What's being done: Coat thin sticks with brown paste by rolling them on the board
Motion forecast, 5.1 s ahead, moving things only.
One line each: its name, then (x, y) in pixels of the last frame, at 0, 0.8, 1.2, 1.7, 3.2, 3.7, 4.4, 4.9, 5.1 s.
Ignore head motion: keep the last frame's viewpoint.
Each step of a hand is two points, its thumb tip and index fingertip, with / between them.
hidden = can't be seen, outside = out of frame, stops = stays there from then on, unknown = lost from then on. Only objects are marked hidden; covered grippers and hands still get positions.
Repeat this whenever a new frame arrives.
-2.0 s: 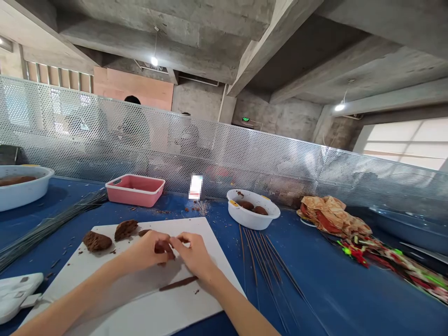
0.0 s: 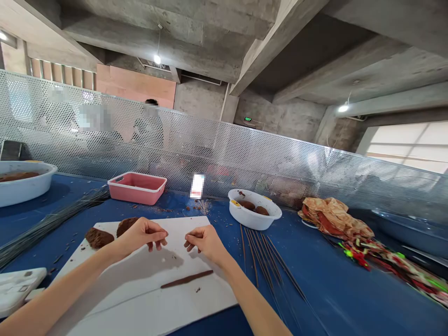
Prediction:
thin stick coated in brown paste: (183, 280) (183, 280) (183, 280) (183, 280) (185, 279) (185, 279) (188, 279) (188, 280) (192, 288)
left hand: (169, 233)/(165, 242) (175, 239)/(168, 249) (178, 246)/(171, 254) (180, 257)/(170, 266) (148, 277)/(147, 284) (155, 282)/(156, 288) (198, 304)/(205, 281) (195, 311)/(205, 282) (193, 300)/(204, 281)
right hand: (185, 236)/(185, 243) (180, 236)/(181, 247) (191, 220)/(178, 240) (194, 219)/(186, 225) (191, 230)/(190, 226) (193, 228)/(191, 228) stops

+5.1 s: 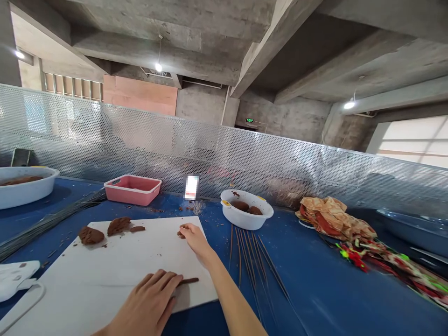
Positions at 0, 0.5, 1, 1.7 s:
thin stick coated in brown paste: (172, 283) (160, 273) (157, 267) (158, 273)
left hand: (173, 294)/(186, 277) (157, 270)/(170, 267) (167, 253)/(171, 239) (172, 261)/(178, 246)

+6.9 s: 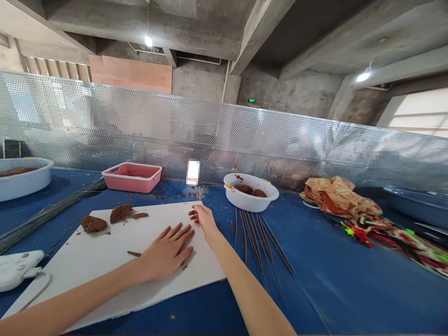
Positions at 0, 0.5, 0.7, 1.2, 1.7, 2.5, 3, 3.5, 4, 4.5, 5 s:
thin stick coated in brown paste: (153, 259) (153, 260) (149, 264) (162, 257) (159, 257) (156, 264) (149, 278) (153, 260) (154, 263) (149, 282) (154, 263)
left hand: (189, 248)/(196, 232) (186, 253)/(194, 236) (186, 265)/(196, 244) (179, 238)/(185, 228) (179, 235)/(185, 223) (174, 239)/(182, 226) (166, 257)/(177, 237) (170, 232)/(176, 221) (169, 240)/(178, 229) (166, 262)/(180, 242) (174, 232)/(180, 221)

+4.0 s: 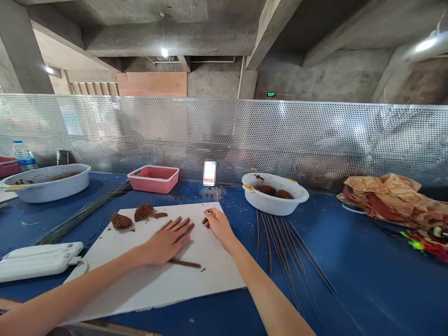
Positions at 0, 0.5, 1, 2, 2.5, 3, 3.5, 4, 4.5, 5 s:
thin stick coated in brown paste: (173, 261) (168, 280) (174, 261) (171, 277) (170, 272) (163, 278) (166, 268) (178, 252) (169, 256) (163, 268)
left hand: (186, 240)/(195, 229) (184, 262)/(196, 242) (191, 232)/(197, 221) (181, 249)/(191, 233) (191, 239)/(197, 229) (193, 261)/(204, 241) (201, 267)/(211, 247) (201, 233)/(206, 225) (192, 249)/(203, 237) (185, 261)/(196, 241)

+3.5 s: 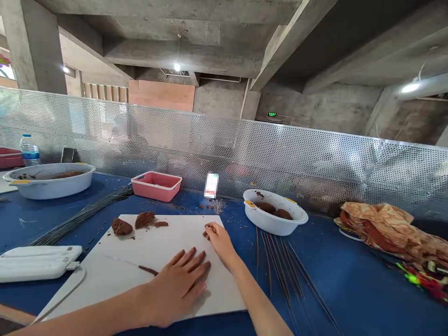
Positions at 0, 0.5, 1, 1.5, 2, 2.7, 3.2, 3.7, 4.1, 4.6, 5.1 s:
thin stick coated in brown paste: (165, 279) (178, 263) (168, 267) (162, 279) (174, 263) (175, 263) (175, 265) (168, 262) (166, 258) (185, 246) (192, 242)
left hand: (202, 282)/(213, 261) (203, 245)/(208, 237) (194, 261)/(204, 249) (185, 274)/(199, 253) (191, 240)/(199, 232) (191, 241)/(199, 230) (187, 239)/(196, 234) (179, 231)/(185, 229) (181, 223)/(183, 225) (182, 227)/(185, 230) (180, 237)/(179, 242)
right hand: (206, 227)/(203, 228) (214, 217)/(211, 219) (206, 220)/(202, 220) (202, 226)/(199, 225) (206, 223)/(203, 224) (204, 220)/(201, 226) (199, 227)/(197, 235) (168, 264)/(165, 262) (170, 261)/(165, 259) (195, 246)/(187, 245) (201, 241)/(193, 242)

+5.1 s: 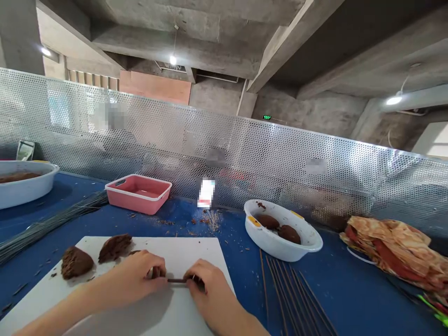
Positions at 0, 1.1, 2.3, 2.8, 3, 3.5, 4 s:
thin stick coated in brown paste: (179, 281) (190, 302) (187, 290) (187, 286) (190, 295) (191, 300) (196, 314)
left hand: (162, 279)/(161, 285) (118, 331)/(123, 321) (144, 300)/(141, 310) (139, 300)/(125, 311) (138, 295)/(129, 304) (155, 279)/(137, 291) (162, 259)/(145, 275)
right hand: (191, 284)/(180, 285) (169, 282)/(175, 258) (164, 268)/(168, 249) (159, 260)/(166, 243) (157, 274)/(162, 253) (155, 283)/(160, 259) (148, 303)/(154, 269)

